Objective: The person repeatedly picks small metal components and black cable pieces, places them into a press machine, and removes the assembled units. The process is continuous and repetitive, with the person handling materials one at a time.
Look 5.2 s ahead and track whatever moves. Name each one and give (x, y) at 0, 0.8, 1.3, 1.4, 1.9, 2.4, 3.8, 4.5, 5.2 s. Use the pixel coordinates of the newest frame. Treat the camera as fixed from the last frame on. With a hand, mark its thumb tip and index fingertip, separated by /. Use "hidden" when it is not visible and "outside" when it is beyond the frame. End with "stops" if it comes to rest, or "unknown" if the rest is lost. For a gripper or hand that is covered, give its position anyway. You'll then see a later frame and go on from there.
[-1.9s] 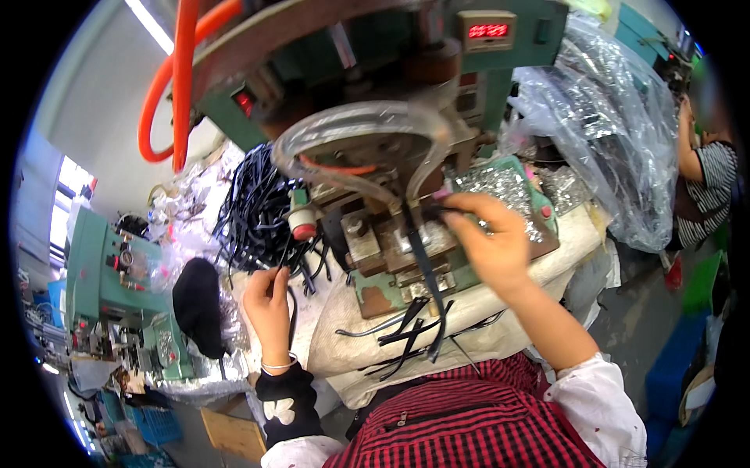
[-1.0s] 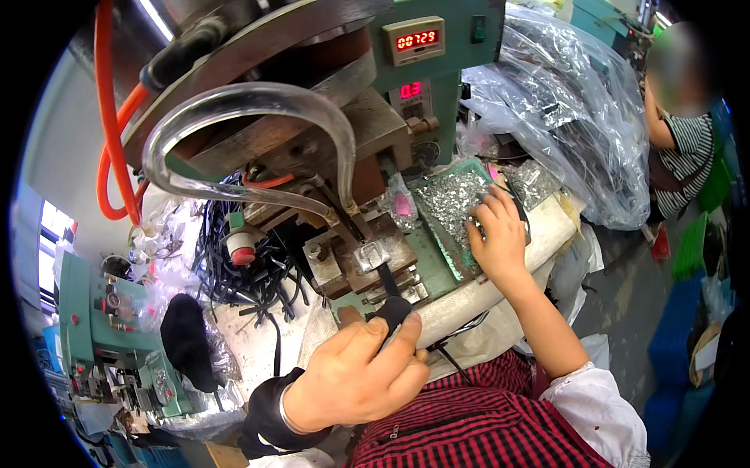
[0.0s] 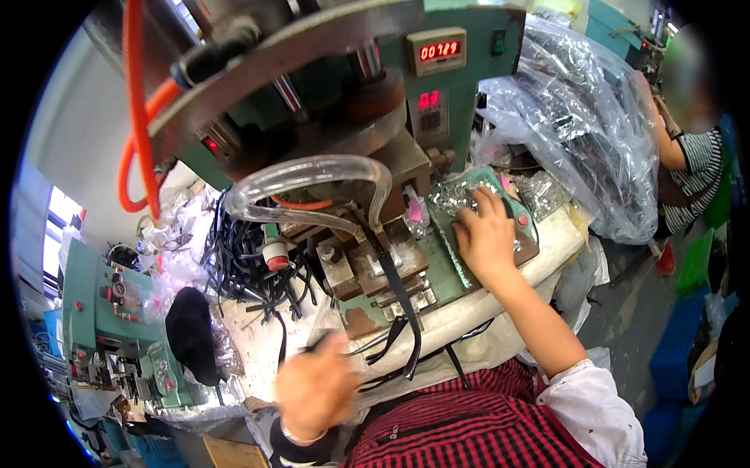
black plastic eyeglass arm: hidden hidden (252, 327) (235, 275) (287, 315) hidden hidden hidden hidden
black plastic eyeglass arm: hidden hidden hidden hidden hidden hidden hidden (240, 290) (228, 301)
left hand: (350, 369)/(345, 357) (264, 297)/(261, 297) (245, 314)/(263, 304) (257, 261)/(261, 260) (295, 294)/(296, 293) (417, 311)/(419, 303) (300, 281)/(294, 265) (253, 258)/(261, 242) (249, 284)/(287, 275)
right hand: (461, 226)/(462, 215) (495, 231)/(497, 225) (396, 249)/(397, 240) (383, 251)/(384, 233) (399, 274)/(392, 217) (476, 254)/(486, 247) (471, 236)/(469, 229) (382, 249)/(392, 212) (391, 275)/(395, 213)

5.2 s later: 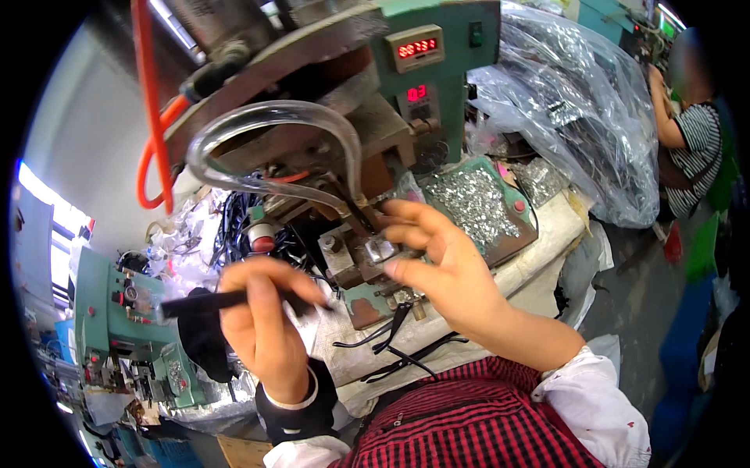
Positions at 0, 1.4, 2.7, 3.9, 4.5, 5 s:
black plastic eyeglass arm: (234, 300) (426, 287) hidden hidden hidden hidden
black plastic eyeglass arm: hidden hidden (343, 335) (404, 294) (404, 294) hidden
left hand: (250, 277)/(285, 267) (260, 304)/(258, 302) (352, 303)/(357, 298) (299, 289)/(302, 283) (281, 285)/(285, 281) (272, 280)/(270, 273)
right hand: (386, 264)/(388, 205) (477, 197)/(477, 193) (405, 253)/(394, 213) (469, 207)/(459, 196) (407, 232)/(402, 222) (388, 263)/(384, 219)

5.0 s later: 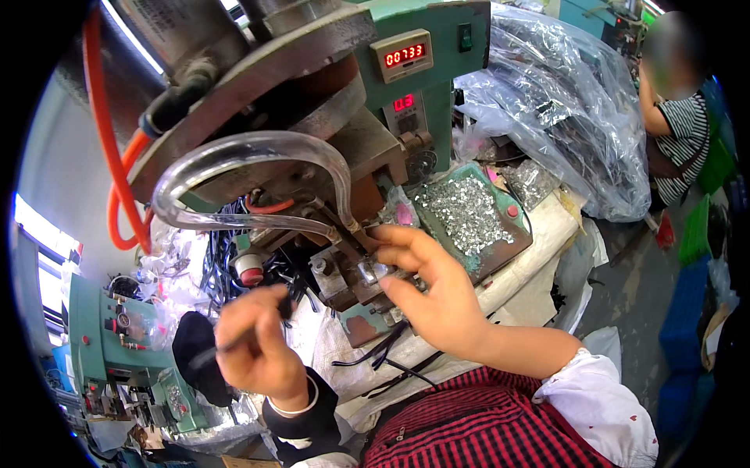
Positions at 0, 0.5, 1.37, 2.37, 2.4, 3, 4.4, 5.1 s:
black plastic eyeglass arm: (246, 335) (379, 315) (357, 314) hidden hidden hidden hidden hidden
black plastic eyeglass arm: hidden hidden hidden (217, 317) (218, 316) (397, 308) (390, 321) hidden
left hand: (267, 307)/(264, 299) (405, 311)/(404, 314) (284, 312)/(275, 305) (236, 293)/(254, 274) (235, 295)/(252, 275) (400, 295)/(406, 295) (260, 331)/(257, 329) (290, 321)/(281, 321)
right hand: (384, 281)/(379, 235) (471, 218)/(475, 211) (456, 214)/(458, 203) (371, 258)/(369, 228) (369, 259)/(368, 227) (469, 222)/(472, 214) (441, 249)/(437, 239) (395, 294)/(385, 245)

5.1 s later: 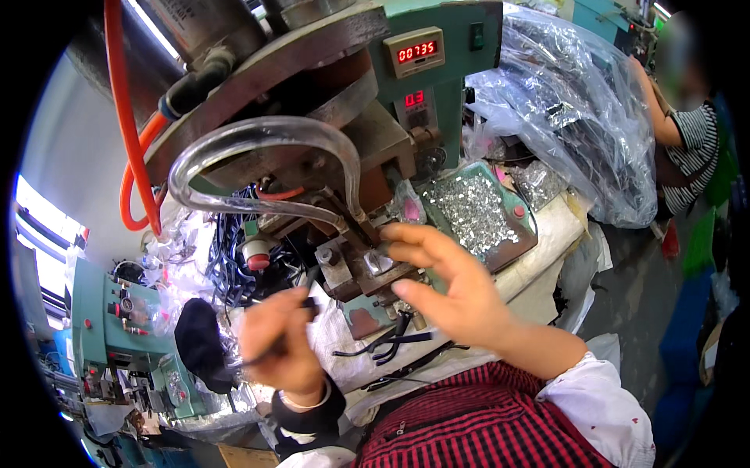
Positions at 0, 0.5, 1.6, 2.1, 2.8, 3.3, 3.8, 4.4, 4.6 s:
black plastic eyeglass arm: (275, 339) (402, 300) (409, 303) (409, 303) hidden hidden hidden hidden hidden
black plastic eyeglass arm: hidden hidden (290, 296) (262, 315) (412, 299) (424, 305) (424, 305) (424, 305) hidden
black plastic eyeglass arm: hidden hidden hidden hidden hidden hidden hidden (276, 324) (247, 267)
left hand: (296, 305)/(287, 305) (412, 290)/(413, 289) (288, 305)/(287, 297) (269, 298)/(280, 281) (421, 306)/(415, 299) (246, 336)/(242, 328) (277, 304)/(278, 295) (261, 322)/(238, 290) (234, 258)/(254, 238)
right hand: (401, 284)/(394, 235) (480, 213)/(485, 205) (505, 234)/(503, 224) (392, 240)/(396, 213) (475, 223)/(478, 216) (487, 207)/(482, 195) (484, 247)/(485, 238) (384, 243)/(377, 204) (379, 247)/(369, 214)

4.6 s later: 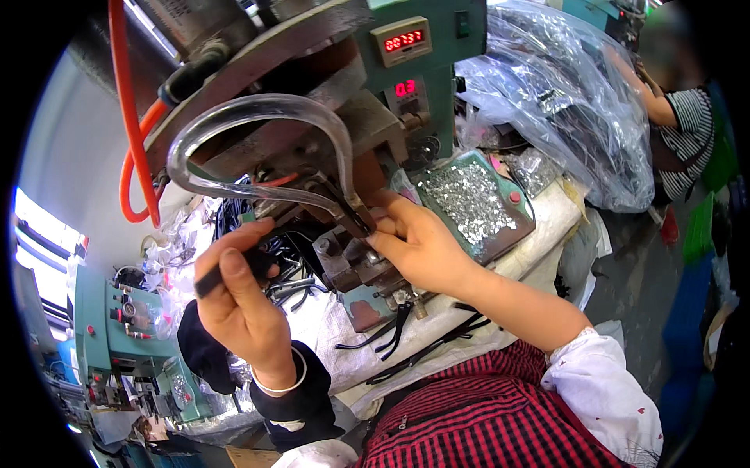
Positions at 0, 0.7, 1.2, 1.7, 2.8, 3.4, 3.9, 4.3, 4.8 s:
black plastic eyeglass arm: (244, 262) (401, 299) (409, 302) (417, 288) hidden hidden hidden hidden hidden
black plastic eyeglass arm: hidden hidden hidden hidden (245, 283) (397, 311) (400, 285) stops
left hand: (230, 250)/(249, 231) (387, 259)/(411, 274) (383, 260)/(409, 273) (287, 290)/(286, 284) (244, 268)/(248, 262) (392, 284)/(390, 286) (338, 327)/(330, 319) (292, 281)/(284, 274) (289, 283)/(283, 268)
right hand: (374, 238)/(363, 206) (470, 213)/(470, 201) (478, 189)/(480, 186) (475, 192)/(472, 183) (382, 248)/(383, 208) (465, 196)/(471, 190) (465, 203)/(467, 198) (460, 203)/(460, 194) (401, 225)/(395, 207)

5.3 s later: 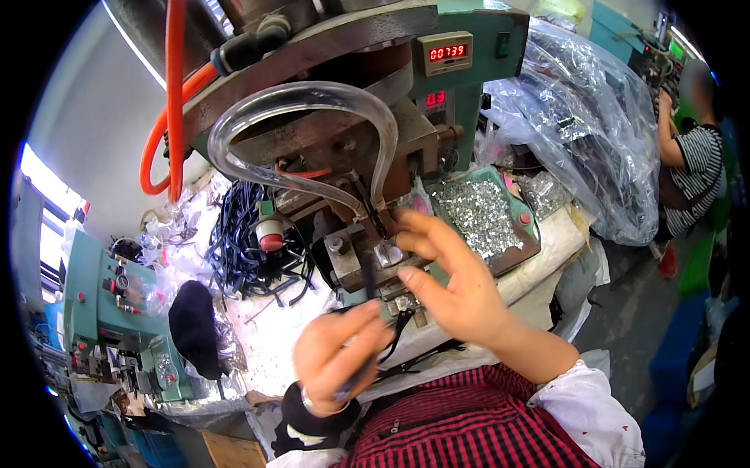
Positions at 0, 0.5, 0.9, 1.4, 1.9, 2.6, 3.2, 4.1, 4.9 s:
black plastic eyeglass arm: (370, 316) (409, 302) (411, 300) (411, 300) (411, 300) hidden hidden hidden hidden
black plastic eyeglass arm: hidden hidden hidden hidden (276, 305) (333, 307) (410, 304) (410, 304) hidden
left hand: (380, 329)/(376, 326) (422, 311)/(422, 302) (239, 319)/(235, 312) (278, 302)/(276, 293) (267, 297)/(284, 291) (420, 298)/(422, 293) (305, 283)/(303, 276) (285, 299)/(285, 296) (297, 270)/(293, 264)
right hand: (405, 270)/(405, 216) (481, 227)/(484, 222) (489, 220)/(490, 215) (506, 238)/(504, 230) (393, 242)/(401, 206) (467, 229)/(475, 219) (453, 203)/(451, 199) (395, 242)/(399, 219) (494, 250)/(503, 234)

